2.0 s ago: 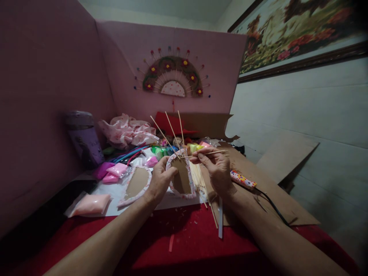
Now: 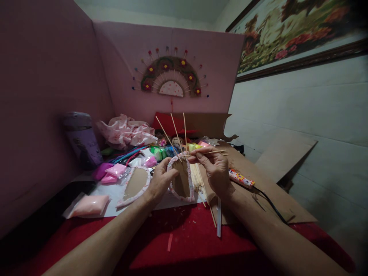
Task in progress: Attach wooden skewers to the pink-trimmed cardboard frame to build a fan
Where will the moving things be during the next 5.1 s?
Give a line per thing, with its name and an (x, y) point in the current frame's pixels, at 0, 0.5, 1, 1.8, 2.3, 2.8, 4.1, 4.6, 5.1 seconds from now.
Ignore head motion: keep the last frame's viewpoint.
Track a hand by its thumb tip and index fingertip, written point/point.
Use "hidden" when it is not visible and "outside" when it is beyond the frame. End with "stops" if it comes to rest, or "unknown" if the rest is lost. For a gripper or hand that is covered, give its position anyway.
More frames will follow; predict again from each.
wooden skewer: (202, 154) (201, 155) (201, 155) (195, 167) (193, 167) (193, 167) (196, 165) stops
left hand: (177, 172)/(180, 165) (178, 171)/(181, 165) (178, 171)/(180, 164) (174, 169)/(175, 163) (172, 169)/(173, 165) (171, 168)/(172, 163) (172, 168)/(174, 163) stops
right hand: (198, 153)/(198, 152) (196, 154)/(196, 154) (196, 154)/(195, 154) (190, 169)/(185, 168) (189, 168)/(185, 168) (190, 169)/(186, 169) (191, 166)/(188, 165) stops

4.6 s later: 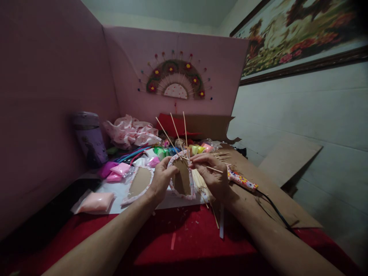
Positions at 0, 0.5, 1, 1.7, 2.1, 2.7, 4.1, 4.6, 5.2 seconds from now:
left hand: (177, 169)/(181, 164) (177, 169)/(181, 163) (177, 170)/(181, 164) (177, 170)/(180, 164) (177, 170)/(181, 164) (178, 170)/(181, 165) (177, 169)/(179, 164) (176, 169)/(177, 164) (173, 166)/(173, 161)
right hand: (196, 165)/(193, 164) (196, 165)/(194, 164) (196, 164)/(193, 164) (197, 165)/(194, 165) (197, 165)/(194, 165) (196, 167)/(193, 166) (197, 164)/(195, 161) (200, 159)/(196, 159) (203, 169)/(196, 166)

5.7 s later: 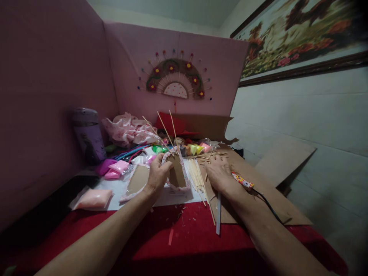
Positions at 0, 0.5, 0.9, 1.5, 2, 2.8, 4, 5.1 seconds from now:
pink-trimmed cardboard frame with skewers attached: (176, 170) (181, 169) (183, 173) (184, 178) stops
left hand: (171, 164)/(172, 159) (177, 166)/(178, 158) (170, 153)/(172, 152) (171, 152)/(171, 154) stops
right hand: (211, 167)/(208, 168) (185, 165)/(182, 164) (183, 174)/(181, 165) (180, 174)/(178, 170) stops

